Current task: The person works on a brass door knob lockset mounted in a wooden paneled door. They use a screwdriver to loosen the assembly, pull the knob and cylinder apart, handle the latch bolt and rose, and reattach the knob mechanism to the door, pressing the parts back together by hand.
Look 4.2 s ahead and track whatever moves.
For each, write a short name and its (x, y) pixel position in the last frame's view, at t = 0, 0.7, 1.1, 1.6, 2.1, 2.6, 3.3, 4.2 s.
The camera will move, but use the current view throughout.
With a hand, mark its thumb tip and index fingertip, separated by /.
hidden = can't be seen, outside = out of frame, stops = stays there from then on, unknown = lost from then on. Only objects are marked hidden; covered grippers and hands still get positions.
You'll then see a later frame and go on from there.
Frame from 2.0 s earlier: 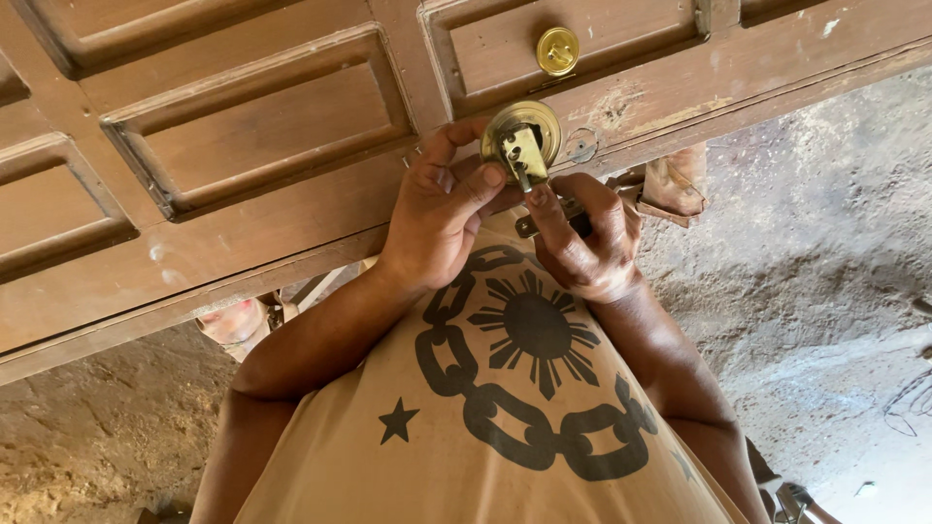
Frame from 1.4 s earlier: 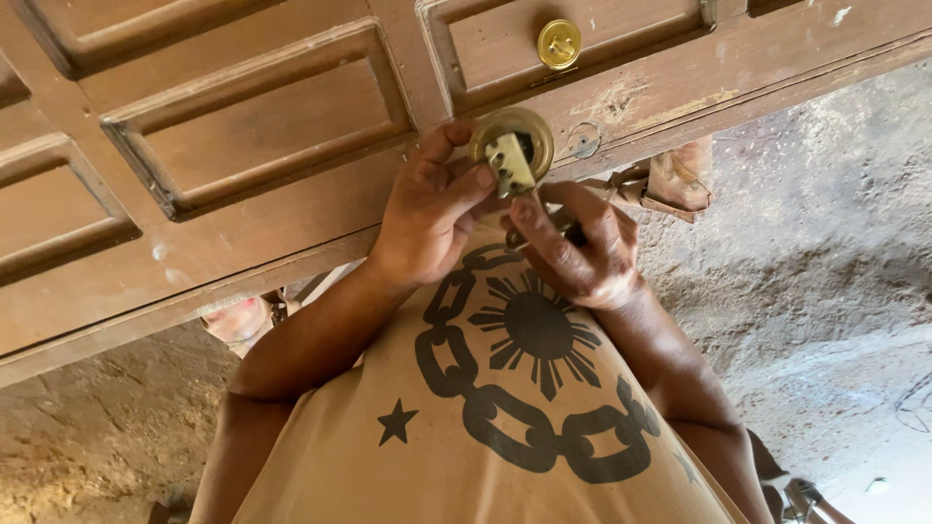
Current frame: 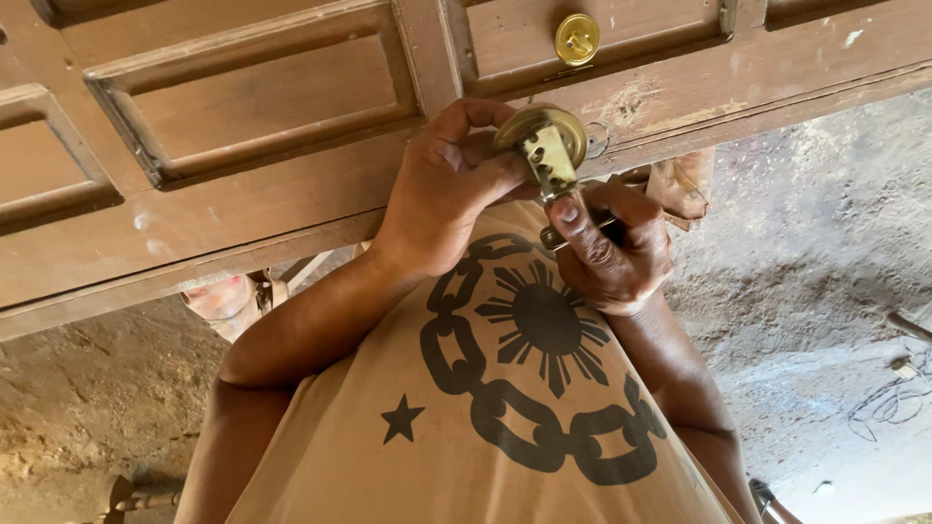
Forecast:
brass lock cylinder with keys: (542, 134) (531, 141) (532, 140) (527, 146) stops
metal latch bolt: (558, 182) (556, 181) (559, 183) (551, 188) (538, 186) stops
left hand: (517, 160)/(522, 119) (512, 161)/(516, 133) (509, 161)/(511, 130) (504, 165)/(510, 130) (493, 158)/(502, 125) (491, 143)/(501, 130) stops
right hand: (560, 202)/(560, 203) (566, 207)/(556, 209) (517, 240)/(582, 156) (527, 231)/(577, 160) (521, 226)/(569, 159) (519, 226)/(561, 154) (515, 230)/(560, 158) (519, 226)/(558, 151)

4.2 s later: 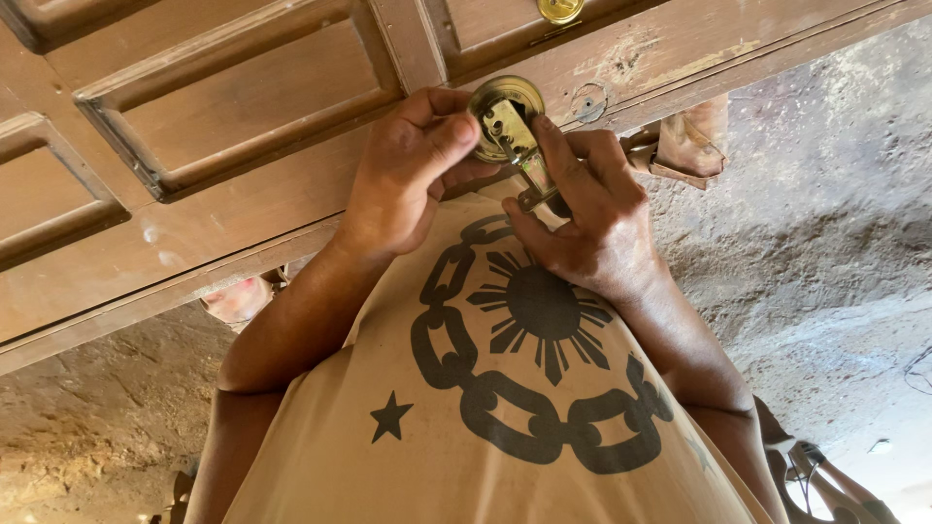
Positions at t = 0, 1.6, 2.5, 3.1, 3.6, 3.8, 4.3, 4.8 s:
brass lock cylinder with keys: (505, 114) (333, 80) (417, 86) (450, 150) (452, 150) (453, 156) (425, 135) (397, 125)
metal latch bolt: (523, 154) (372, 104) (442, 127) (454, 194) (452, 193) (451, 197) (431, 178) (407, 168)
round brass thumb-turn plate: (561, 6) outside (490, 87) (480, 130) (476, 137) (474, 141) (451, 123) (423, 110)
left hand: (464, 123)/(479, 110) (316, 74)/(323, 59) (395, 97)/(410, 71) (419, 158)/(450, 126) (429, 153)/(452, 130) (432, 159)/(452, 133) (412, 134)/(429, 105) (382, 116)/(394, 87)
right hand: (512, 203)/(541, 119) outside (511, 100)/(505, 82) (491, 153)/(486, 110) (496, 167)/(484, 128) (492, 152)/(485, 114) (553, 2)/outside (552, 23)/(539, 4)

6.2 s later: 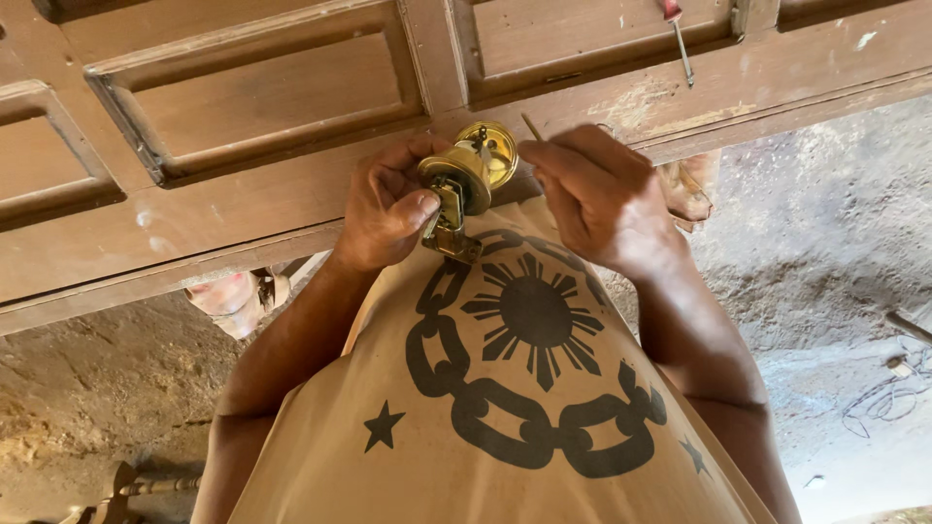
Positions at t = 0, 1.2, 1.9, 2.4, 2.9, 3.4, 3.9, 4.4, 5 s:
brass lock cylinder with keys: (456, 178) (478, 183) (474, 162) (481, 166) (487, 170) (495, 181) (490, 184) (475, 165) (428, 135)
metal latch bolt: (450, 221) (470, 224) (473, 209) (475, 221) (483, 229) (511, 198) (510, 206) (493, 182) (442, 150)
round brass thumb-turn plate: (488, 153) (518, 172) (557, 203) (540, 211) (546, 217) (559, 226) (552, 244) (544, 229) (558, 113)
long brass screw: (533, 130) (509, 162) (520, 188) (504, 200) (510, 205) (515, 210) (504, 232) hidden hidden
left hand: (430, 196)/(450, 151) (459, 194)/(472, 163) (464, 174)/(465, 161) (476, 183)/(463, 161) (487, 192)/(466, 164) (500, 222)/(469, 166) (498, 222)/(460, 166) (486, 199)/(447, 146) (433, 161)/(404, 121)
right hand: (532, 161)/(526, 150) (531, 166)/(516, 143) (583, 179)/(566, 162) (563, 190)/(544, 170) (568, 194)/(550, 174) (584, 206)/(565, 186) (568, 209)/(552, 195) (548, 252)/(537, 190) (537, 93)/(538, 41)

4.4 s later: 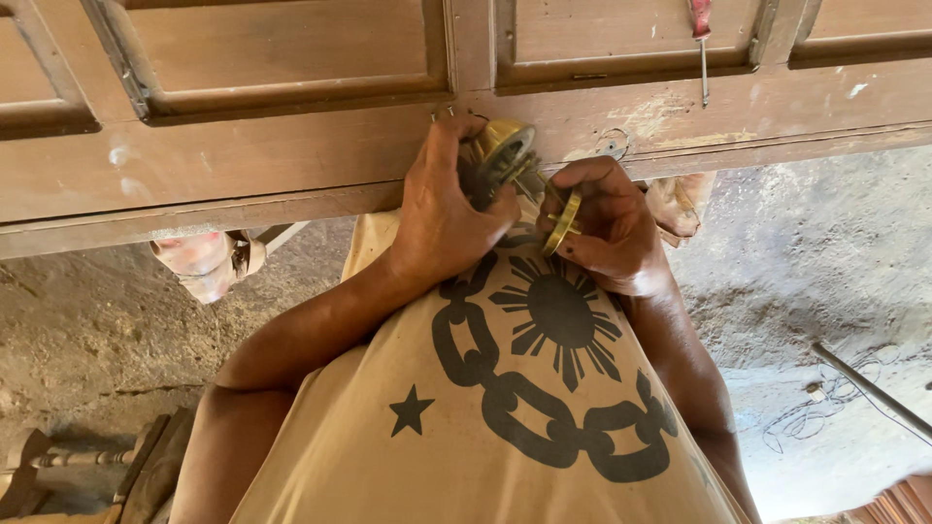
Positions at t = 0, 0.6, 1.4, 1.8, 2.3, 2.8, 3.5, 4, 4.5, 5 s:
brass lock cylinder with keys: (501, 148) (450, 111) (456, 123) (457, 117) (459, 119) (461, 117) (478, 127) (501, 110) (560, 117) (582, 130)
metal latch bolt: (517, 169) (461, 129) (468, 138) (468, 133) (470, 138) (464, 142) (476, 167) (495, 161) (561, 152) (558, 198)
round brass thumb-turn plate: (562, 223) (580, 110) (588, 108) (590, 115) (589, 117) (596, 117) (594, 119) (559, 179) (600, 170) (613, 178)
left hand: (505, 185)/(477, 124) (451, 140)/(427, 92) (456, 147)/(432, 109) (460, 141)/(433, 96) (462, 144)/(439, 107) (461, 143)/(446, 108) (477, 158)/(469, 114) (478, 141)/(478, 106) (541, 159)/(536, 98) (568, 181)/(554, 104)
right hand: (566, 246)/(563, 182) (562, 87)/(574, 34) (550, 96)/(590, 38) (546, 105)/(592, 50) (591, 59)/(594, 70) (617, 62)/(617, 60) (568, 117)/(590, 78) (526, 178)/(537, 142) (561, 165)/(599, 138) (583, 183)/(612, 133)

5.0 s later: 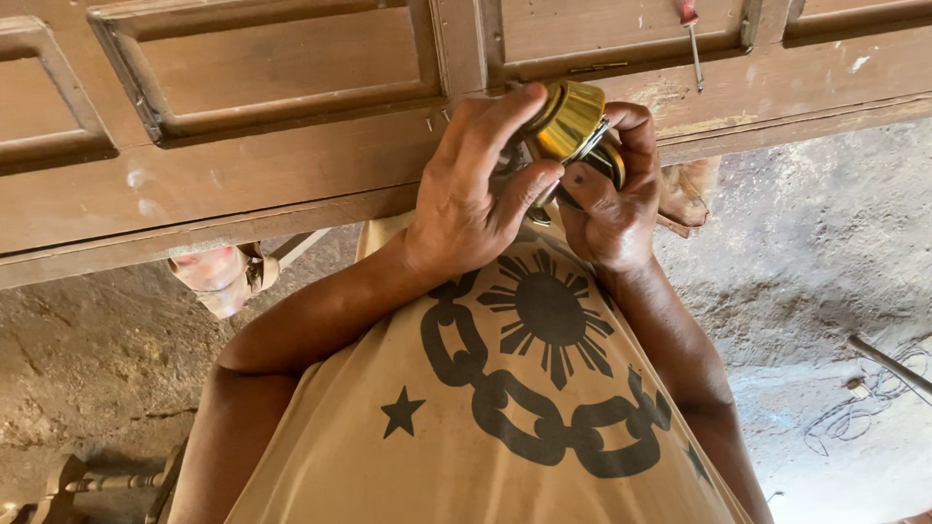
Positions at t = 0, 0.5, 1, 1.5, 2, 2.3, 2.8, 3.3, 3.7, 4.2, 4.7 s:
brass lock cylinder with keys: (568, 118) (558, 119) (567, 109) (568, 106) (559, 102) (550, 107) (535, 109) (534, 107) (537, 110) (529, 109) (525, 109)
metal latch bolt: (550, 186) (543, 182) (544, 178) (544, 177) (545, 163) (545, 154) (546, 140) (549, 128) hidden hidden hidden
round brass thumb-turn plate: (604, 163) (600, 161) (600, 156) (601, 149) (598, 145) (591, 147) (582, 158) (596, 151) (588, 154) (577, 152) (571, 153)
left hand: (558, 168)/(535, 90) (520, 136)/(508, 65) (543, 149)/(545, 87) (544, 149)/(548, 83) (549, 157)/(545, 74) (545, 161)/(538, 77) (523, 159)/(517, 81) (522, 154)/(510, 84) (526, 157)/(520, 90) (517, 152)/(518, 92) (512, 152)/(511, 90)
right hand: (576, 171)/(601, 120) (572, 165)/(592, 115) (574, 155)/(593, 111) (567, 150)/(593, 110) (567, 145)/(591, 109) (558, 144)/(578, 116) (576, 146)/(567, 110) (644, 152)/(602, 106) (642, 143)/(593, 112) (631, 131)/(577, 110) (612, 137)/(580, 109)

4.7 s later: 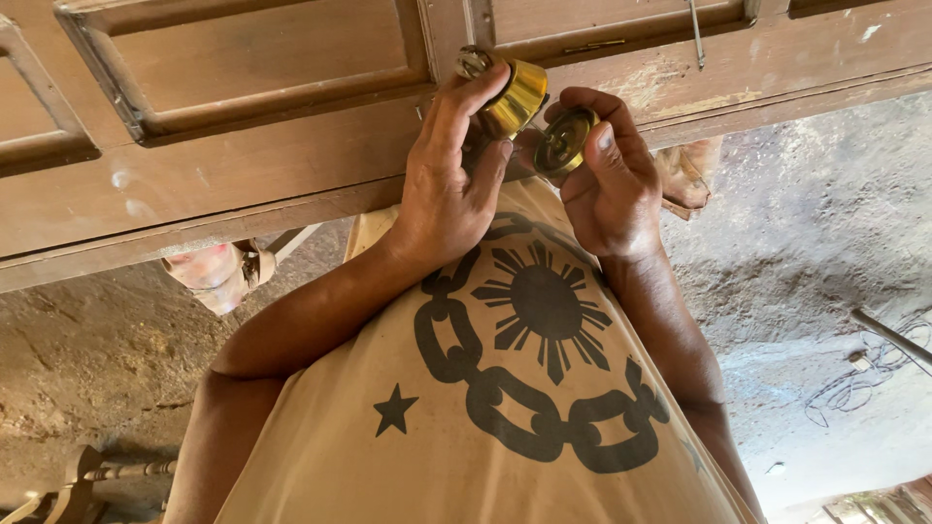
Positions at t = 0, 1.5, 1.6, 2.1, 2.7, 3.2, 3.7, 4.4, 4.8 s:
brass lock cylinder with keys: (514, 98) (505, 101) (509, 105) (505, 114) (507, 107) (508, 108) (511, 111) (513, 113) (513, 139)
metal latch bolt: hidden (513, 134) (516, 136) (513, 150) (518, 132) (517, 134) (513, 148) (506, 148) (488, 180)
round brass thumb-turn plate: (564, 141) (542, 123) (545, 126) (540, 129) (543, 130) (542, 132) (544, 133) (545, 141) (526, 166)
left hand: (502, 142)/(498, 78) (503, 150)/(494, 79) (506, 146)/(496, 78) (507, 149)/(498, 87) (504, 151)/(497, 81) (504, 151)/(498, 82) (503, 153)/(496, 83) (526, 178)/(504, 86) (507, 183)/(513, 105)
right hand: (606, 124)/(573, 94) (546, 144)/(560, 122) (557, 134)/(570, 120) (547, 149)/(562, 149) (560, 142)/(559, 156) (543, 156)/(549, 160) (542, 161)/(557, 156) (541, 169)/(553, 165) (591, 164)/(592, 143)

